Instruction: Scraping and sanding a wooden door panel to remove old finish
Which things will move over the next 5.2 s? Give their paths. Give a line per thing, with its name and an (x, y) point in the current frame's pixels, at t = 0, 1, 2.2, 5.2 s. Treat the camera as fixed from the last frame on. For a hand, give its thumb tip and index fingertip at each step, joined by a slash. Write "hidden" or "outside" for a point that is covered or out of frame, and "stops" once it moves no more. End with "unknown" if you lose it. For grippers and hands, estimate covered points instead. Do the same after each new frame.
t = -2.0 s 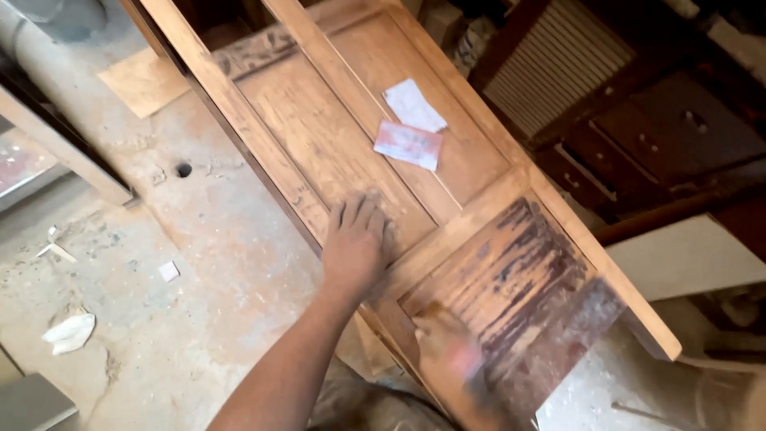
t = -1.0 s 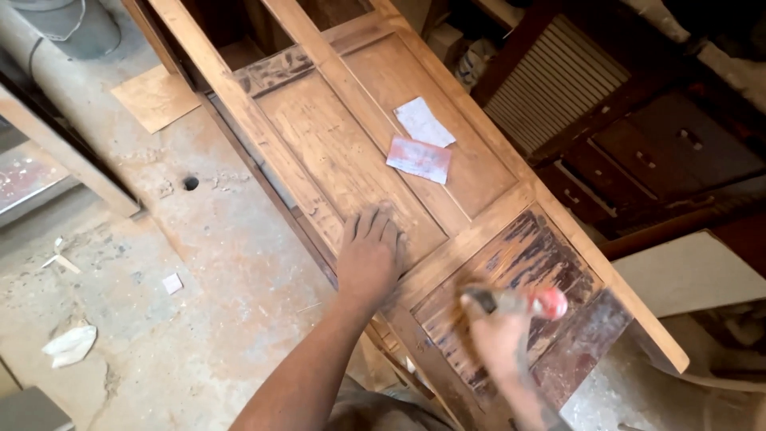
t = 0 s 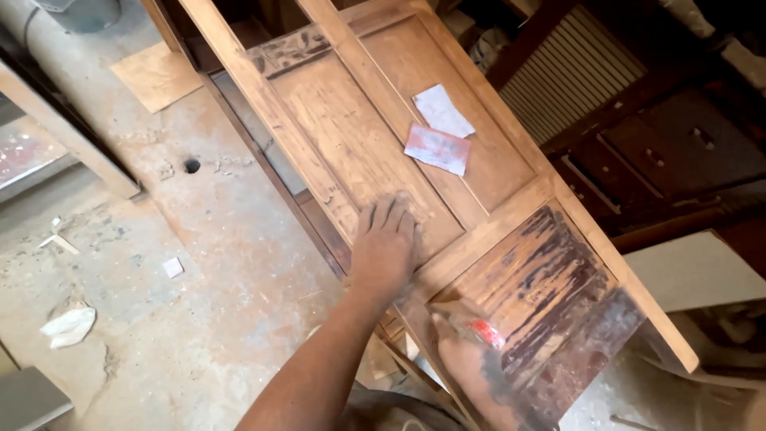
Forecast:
metal scraper blade with red end: (468, 322) (507, 368) outside hidden
left hand: (421, 227)/(409, 214) (420, 226)/(410, 214) (433, 277)/(432, 257) unknown
right hand: (440, 314)/(441, 313) (479, 351)/(450, 344) outside unknown

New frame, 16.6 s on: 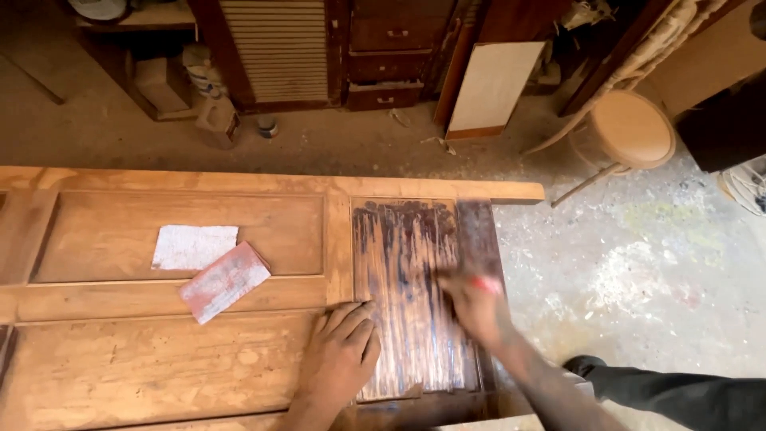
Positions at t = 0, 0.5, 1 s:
metal scraper blade with red end: (469, 281) (480, 266) (479, 385)
right hand: (453, 272)/(438, 281) (460, 273)/(450, 273) (460, 378)/(450, 368)

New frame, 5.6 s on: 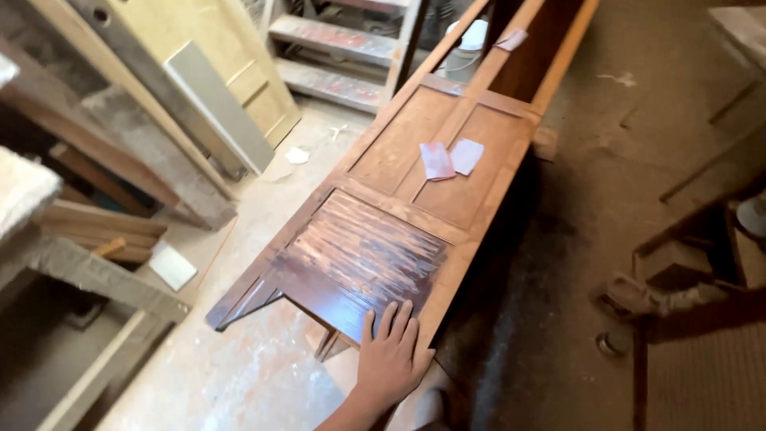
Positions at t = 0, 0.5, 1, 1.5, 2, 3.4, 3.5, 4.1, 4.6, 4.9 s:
metal scraper blade with red end: hidden (496, 319) (349, 223) (435, 256) (334, 221) (460, 283) (432, 256) (397, 239) (421, 255) (340, 225)
left hand: (435, 351)/(415, 321) (434, 347)/(405, 323) (364, 358)/(372, 383) (361, 353)/(384, 386) (359, 352)/(380, 383) (366, 343)/(385, 380) (365, 340)/(384, 379) (362, 340)/(385, 379) (360, 339)/(384, 380) (368, 341)/(381, 373)

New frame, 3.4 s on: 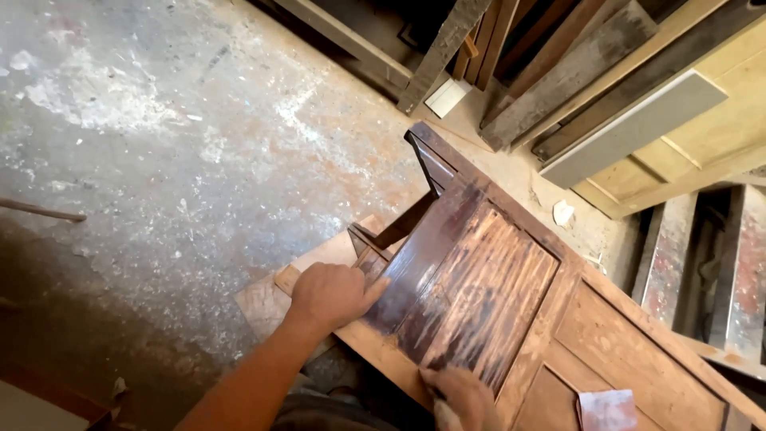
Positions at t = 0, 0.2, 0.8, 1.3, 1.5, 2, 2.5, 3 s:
metal scraper blade with red end: (443, 409) (478, 377) (504, 334) (480, 361) (522, 263) (522, 281) (495, 327) (471, 353)
right hand: (452, 370)/(447, 368) (458, 352)/(443, 348) (457, 313)/(451, 312) (456, 338)/(446, 337) (481, 264)/(482, 261) (480, 274)/(475, 270) (454, 335)/(467, 306) (460, 345)/(462, 349)

